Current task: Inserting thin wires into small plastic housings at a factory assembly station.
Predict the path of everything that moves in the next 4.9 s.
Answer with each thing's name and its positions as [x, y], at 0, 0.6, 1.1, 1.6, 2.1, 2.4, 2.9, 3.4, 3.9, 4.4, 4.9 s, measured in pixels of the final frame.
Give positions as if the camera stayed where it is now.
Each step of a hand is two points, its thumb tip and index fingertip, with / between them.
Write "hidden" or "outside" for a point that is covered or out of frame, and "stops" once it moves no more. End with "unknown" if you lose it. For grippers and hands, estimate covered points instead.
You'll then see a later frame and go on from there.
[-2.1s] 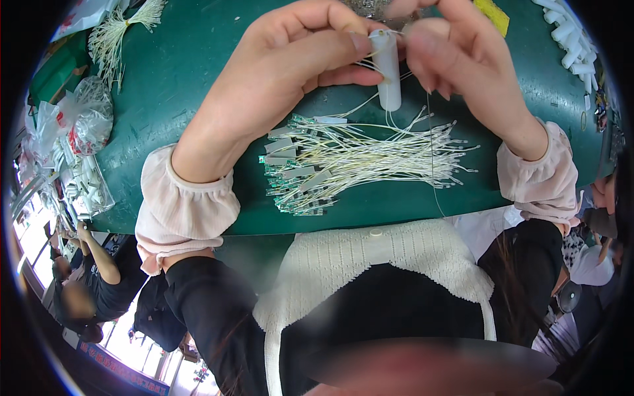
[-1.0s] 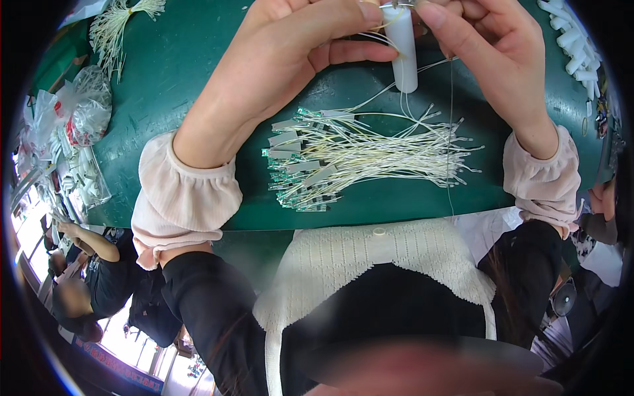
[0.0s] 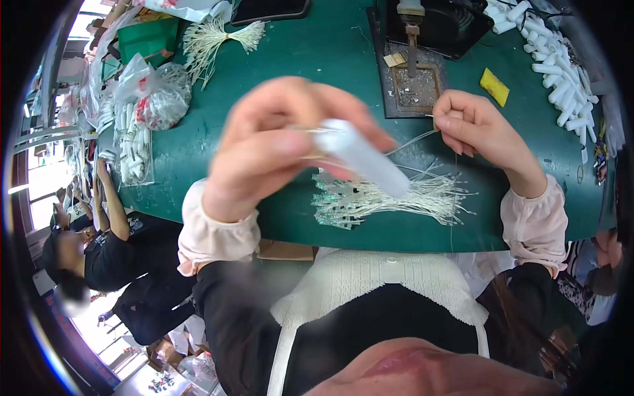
white plastic tube housing: [364, 158] [204, 242] hidden hidden hidden hidden hidden hidden hidden hidden hidden
white plastic tube housing: hidden hidden hidden hidden hidden [557, 112] [435, 153] [421, 153] [416, 146] [418, 121] [418, 117]
white plastic tube housing: hidden hidden hidden [559, 120] [556, 134] [553, 139] [544, 154] stops
small circuit board with white wires: [398, 148] [398, 148] [398, 148] [398, 148] [396, 143] [396, 147] [401, 151] [397, 152] [395, 145] [389, 108] [385, 104]
thin solder wire: [455, 183] [466, 191] [507, 179] [540, 202] [542, 201] [555, 161] [451, 195] [450, 190] [452, 188] [452, 153] [448, 150]
left hand: [288, 139]/[300, 146] [195, 251]/[191, 244] [246, 202]/[249, 179] [349, 145]/[351, 131] [366, 145]/[367, 136] [362, 146]/[360, 144] [384, 145]/[388, 136] [410, 146]/[408, 140] [415, 130]/[410, 129] [399, 89]/[400, 91] [399, 80]/[402, 82]
right hand: [436, 117]/[440, 125] [447, 122]/[450, 139] [528, 100]/[529, 97] [557, 123]/[561, 132] [556, 120]/[562, 123] [558, 109]/[562, 102] [440, 147]/[438, 135] [419, 162]/[431, 132] [413, 154]/[425, 119] [457, 120]/[459, 112] [469, 111]/[466, 103]

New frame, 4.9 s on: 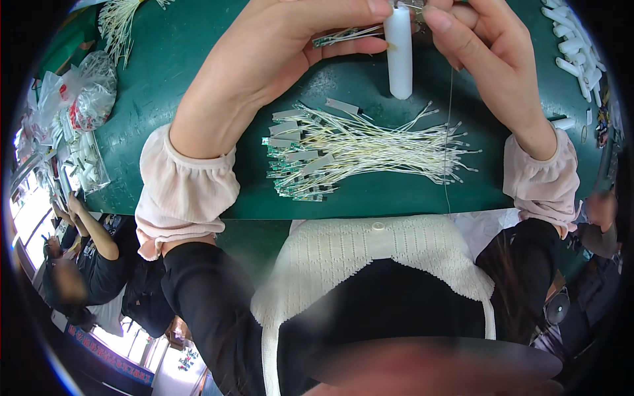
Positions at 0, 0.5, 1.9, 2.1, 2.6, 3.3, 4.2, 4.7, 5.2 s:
white plastic tube housing: [399, 52] [400, 55] [406, 100] [405, 102] [404, 100] [406, 98] [403, 93] [386, 103] [389, 99]
small circuit board with white wires: [342, 37] [345, 37] [389, 78] [387, 72] [361, 90] [382, 88] [375, 81] [360, 79] [362, 74]
thin solder wire: [450, 109] [451, 111] [452, 155] [450, 156] [449, 154] [451, 145] [451, 130] [456, 119] [459, 147]
left hand: outside/[371, 2] [372, 1]/[374, 6] [384, 82]/[378, 69] [381, 81]/[377, 66] [394, 71]/[386, 70] [394, 62]/[393, 61] [379, 43]/[383, 48] [379, 46]/[383, 51] [378, 38]/[379, 43]
right hand: [488, 54]/[482, 40] [416, 26]/[427, 21] [419, 104]/[423, 68] [416, 106]/[420, 69] [416, 101]/[415, 66] [422, 90]/[414, 60] [423, 67]/[413, 39] [434, 48]/[434, 34] [424, 83]/[413, 77]

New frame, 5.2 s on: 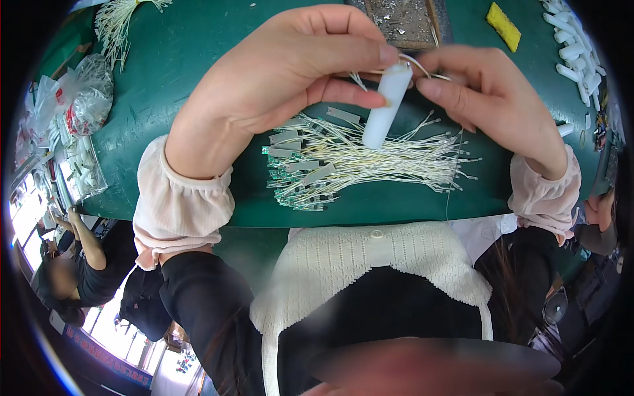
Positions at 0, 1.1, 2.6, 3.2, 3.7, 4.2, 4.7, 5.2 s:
white plastic tube housing: [386, 106] [402, 63] [178, 249] hidden hidden hidden hidden hidden
white plastic tube housing: [565, 130] [565, 130] [565, 130] [551, 108] [523, 180] [449, 117] [426, 110] [413, 109]
small circuit board with white wires: [359, 80] [369, 40] [166, 211] hidden hidden hidden hidden hidden
small circuit board with white wires: hidden hidden hidden hidden hidden hidden [371, 128] [332, 98]
thin solder wire: [457, 153] [460, 109] [532, 158] [548, 163] [502, 172] [466, 150] [450, 148] [445, 147]
left hand: [375, 45]/[376, 49] [378, 1]/[378, 7] [151, 268]/[145, 261] [254, 155]/[258, 134] [331, 144]/[344, 133] [338, 138]/[349, 127] [344, 118]/[341, 115] [316, 105]/[341, 84]
right hand: [422, 90]/[410, 83] [433, 29]/[438, 29] [564, 92]/[564, 76] [563, 121]/[565, 111] [521, 122]/[516, 79] [438, 115]/[437, 83] [445, 148]/[443, 112] [415, 103]/[427, 72]

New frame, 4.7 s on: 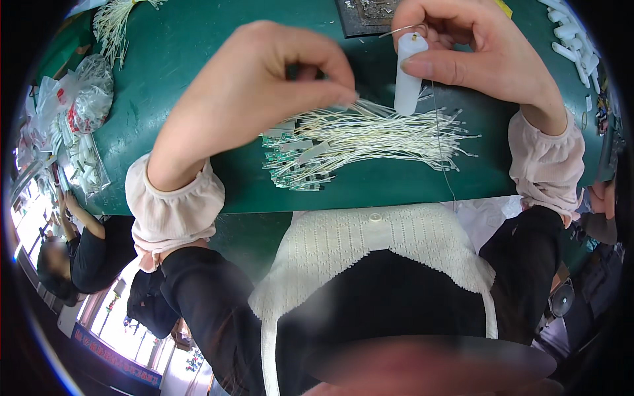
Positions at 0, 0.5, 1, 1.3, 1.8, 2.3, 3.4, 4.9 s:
white plastic tube housing: [409, 74] [397, 75] [387, 74] [391, 76] [385, 75] [389, 65] [382, 37] [378, 50]
small circuit board with white wires: [362, 102] [322, 75] [306, 85] [303, 83] [309, 94] [365, 67] [347, 27] [342, 43]
thin solder wire: [436, 109] [435, 113] [424, 108] [429, 110] [422, 108] [433, 102] [438, 88] [426, 88]
left hand: [334, 93]/[331, 91] [306, 83]/[329, 62] [284, 92]/[295, 68] [281, 92]/[290, 67] [286, 94]/[290, 80] [364, 59]/[364, 48] [340, 0]/outside [356, 12]/[354, 12]
right hand: [432, 110]/[425, 73] [400, 72]/[410, 42] [389, 77]/[398, 41] [388, 67]/[400, 42] [385, 70]/[394, 38] [395, 75]/[396, 37] outside [427, 64]/[418, 23]

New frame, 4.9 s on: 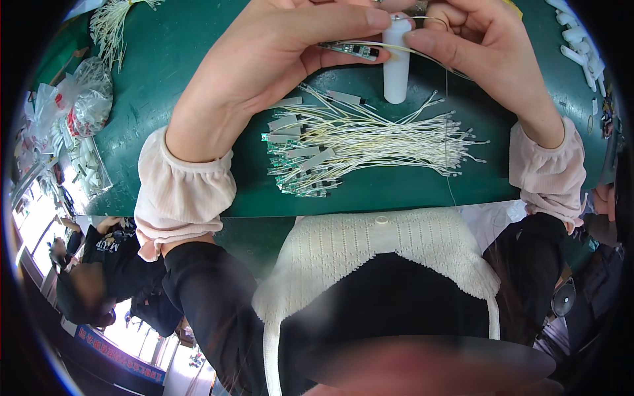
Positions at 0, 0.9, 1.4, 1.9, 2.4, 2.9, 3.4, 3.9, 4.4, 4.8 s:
white plastic tube housing: [396, 59] [398, 65] [404, 67] [411, 89] [410, 94] [407, 96] [407, 96] [412, 94] [409, 83] [407, 81]
small circuit board with white wires: [357, 49] [376, 45] [375, 57] [374, 70] [365, 70] [370, 43] [362, 49] [400, 69] [372, 70] [351, 72]
thin solder wire: [446, 104] [434, 107] [429, 112] [438, 135] [436, 138] [435, 141] [432, 138] [441, 138] [439, 126] [445, 121]
left hand: [372, 16]/[369, 16] [341, 57]/[363, 33] [345, 46]/[372, 33] [351, 63]/[350, 50] [351, 80]/[365, 60] [348, 70]/[376, 53] [326, 103]/[376, 70] [356, 70]/[365, 62] [380, 86]/[384, 79] [379, 58]/[379, 49]
right hand: [447, 77]/[442, 36] [395, 51]/[387, 21] [395, 60]/[391, 28] [400, 75]/[400, 41] [408, 96]/[405, 58] [406, 97]/[399, 57] [399, 91]/[388, 51] [411, 93]/[419, 58] [397, 83]/[417, 42] [396, 81]/[412, 37]

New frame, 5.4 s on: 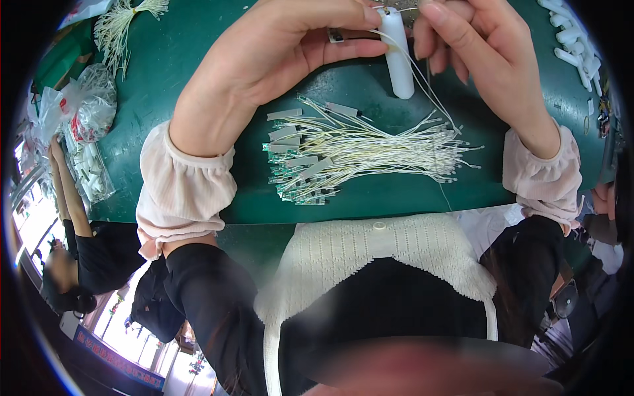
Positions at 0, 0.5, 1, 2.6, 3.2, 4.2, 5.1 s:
white plastic tube housing: hidden hidden hidden [543, 32] [466, 35] [395, 87] [393, 72]
small circuit board with white wires: hidden hidden hidden hidden [348, 107] [370, 85] [354, 57]
thin solder wire: [430, 104] [440, 103] [441, 105] [539, 130] [500, 143] [442, 142] [464, 116]
left hand: [358, 6]/[361, 8] outside outside/[362, 1] [201, 238]/[194, 225] [334, 94]/[341, 84] [356, 78]/[358, 68] [366, 38]/[373, 40]
right hand: [441, 11]/[438, 10] outside outside/[423, 1] [544, 35]/[540, 16] [469, 50]/[470, 27] [398, 87]/[393, 58] [423, 47]/[430, 35]

